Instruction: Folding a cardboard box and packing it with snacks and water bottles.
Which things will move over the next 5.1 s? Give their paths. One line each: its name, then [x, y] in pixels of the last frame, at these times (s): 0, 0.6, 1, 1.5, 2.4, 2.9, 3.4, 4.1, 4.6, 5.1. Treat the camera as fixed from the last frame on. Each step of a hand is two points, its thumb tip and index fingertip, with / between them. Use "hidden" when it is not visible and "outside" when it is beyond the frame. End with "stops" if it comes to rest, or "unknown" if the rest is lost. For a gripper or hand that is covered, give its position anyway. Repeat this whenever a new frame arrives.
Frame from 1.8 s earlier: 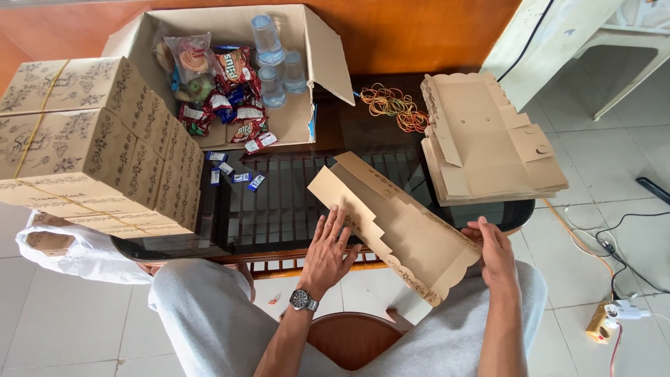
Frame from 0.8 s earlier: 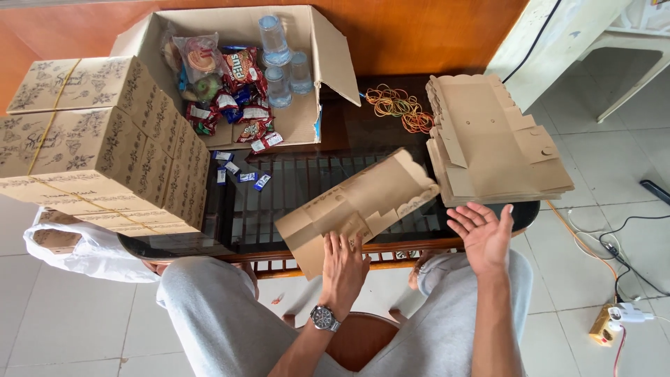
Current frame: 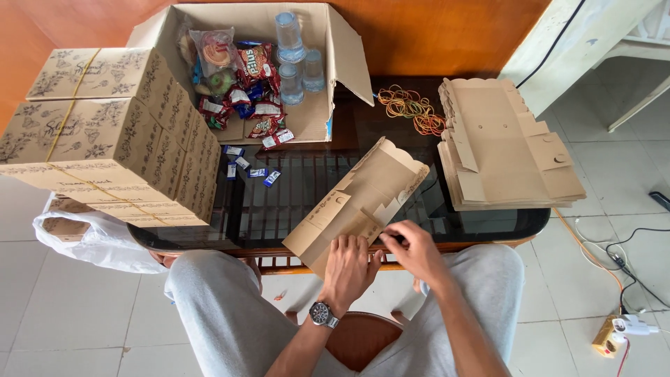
brown cardboard snack box: [357, 206] [371, 195] [372, 189] [372, 190] [369, 186] [369, 185] [370, 182] stops
left hand: [381, 254]/[362, 248] [323, 231]/[325, 227] [338, 251]/[341, 238] [350, 261]/[351, 237] [350, 254]/[348, 230] [350, 251]/[344, 229] [339, 236]/[340, 228] [344, 234]/[337, 235] [347, 235]/[343, 230] [345, 231]/[343, 232]
right hand: [383, 238]/[383, 233] [376, 239]/[383, 220] [391, 226]/[391, 216] [392, 241]/[382, 236] [393, 235]/[403, 225] [390, 234]/[394, 225] [400, 240]/[393, 226] [406, 230]/[401, 225] [401, 219]/[410, 209] [404, 221]/[408, 216]

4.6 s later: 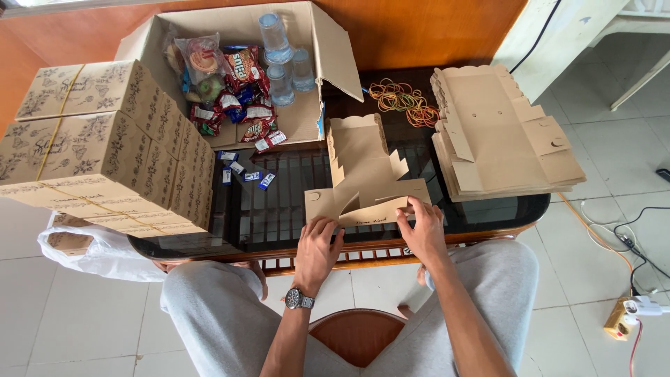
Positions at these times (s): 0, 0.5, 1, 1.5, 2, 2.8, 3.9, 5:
left hand: [343, 232]/[339, 227] [340, 228]/[339, 229] [345, 224]/[341, 232] [341, 222]/[335, 210] [349, 224]/[342, 221] [357, 224]/[343, 220] [376, 222]/[343, 217] [328, 219]/[317, 209]
right hand: [397, 212]/[405, 202] [400, 214]/[404, 209] [401, 216]/[405, 214] [397, 215]/[401, 212] [389, 218]/[396, 214] [385, 221]/[394, 211] [401, 218]/[397, 213] [399, 210]/[407, 192]

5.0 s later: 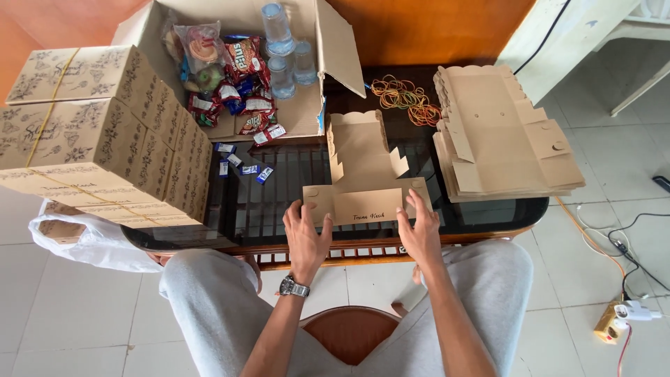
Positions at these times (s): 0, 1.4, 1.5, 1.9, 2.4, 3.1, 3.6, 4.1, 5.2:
left hand: [327, 217]/[316, 206] [340, 214]/[332, 210] [340, 213]/[333, 210] [340, 214]/[332, 210] [339, 214]/[331, 210] [339, 216]/[334, 211] [330, 219]/[334, 210] [335, 219]/[330, 212] [344, 222]/[338, 213]
right hand: [399, 210]/[408, 192] [412, 206]/[412, 207] [414, 206]/[416, 209] [427, 197]/[435, 200] [433, 196]/[429, 192] [341, 218]/[337, 212] [346, 220]/[341, 216] [350, 222]/[347, 213] [352, 226]/[349, 219]

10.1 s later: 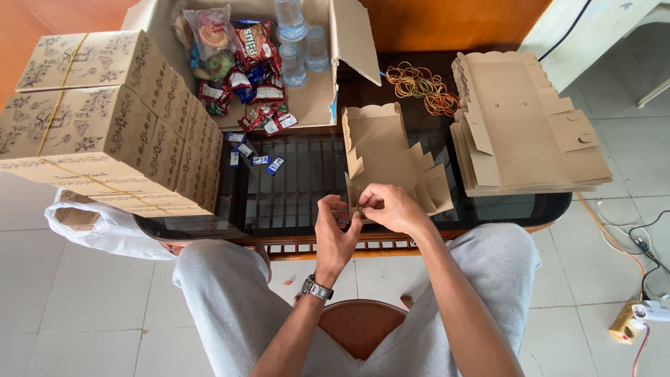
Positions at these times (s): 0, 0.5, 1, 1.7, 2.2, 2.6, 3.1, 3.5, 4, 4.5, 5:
left hand: [357, 215]/[338, 200] [357, 216]/[360, 206] [361, 218]/[354, 195] [357, 219]/[356, 196] [367, 220]/[363, 203] [422, 220]/[419, 207] [434, 205]/[434, 194] [433, 202]/[423, 202] [430, 200]/[430, 205] stops
right hand: [367, 213]/[362, 205] [370, 212]/[358, 202] [366, 212]/[356, 204] [364, 214]/[359, 210] [407, 184]/[397, 180] [446, 198]/[453, 199] [438, 198]/[432, 201] [432, 202]/[430, 205] stops

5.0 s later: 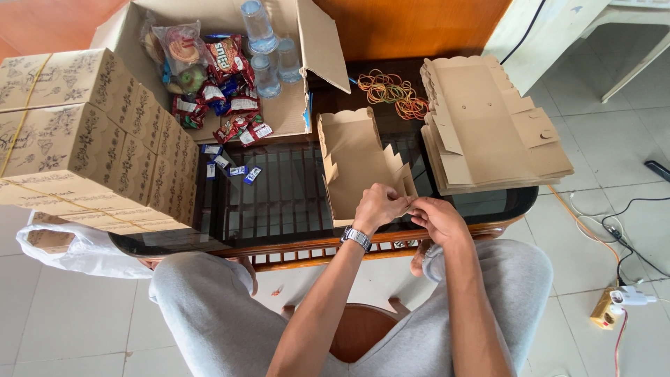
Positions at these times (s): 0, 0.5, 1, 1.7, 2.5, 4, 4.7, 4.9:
left hand: [408, 203]/[404, 204] [409, 202]/[407, 203] [407, 201]/[405, 199] [395, 195]/[392, 185] [330, 203]/[326, 165] [329, 199]/[331, 171] [327, 198]/[331, 176] [326, 199]/[328, 180]
right hand: [409, 201]/[409, 202] [413, 191]/[416, 197] [412, 194]/[411, 197] [415, 184]/[410, 190] [392, 189]/[383, 173] [396, 187]/[392, 160] [392, 188]/[381, 165] [391, 188]/[380, 173]

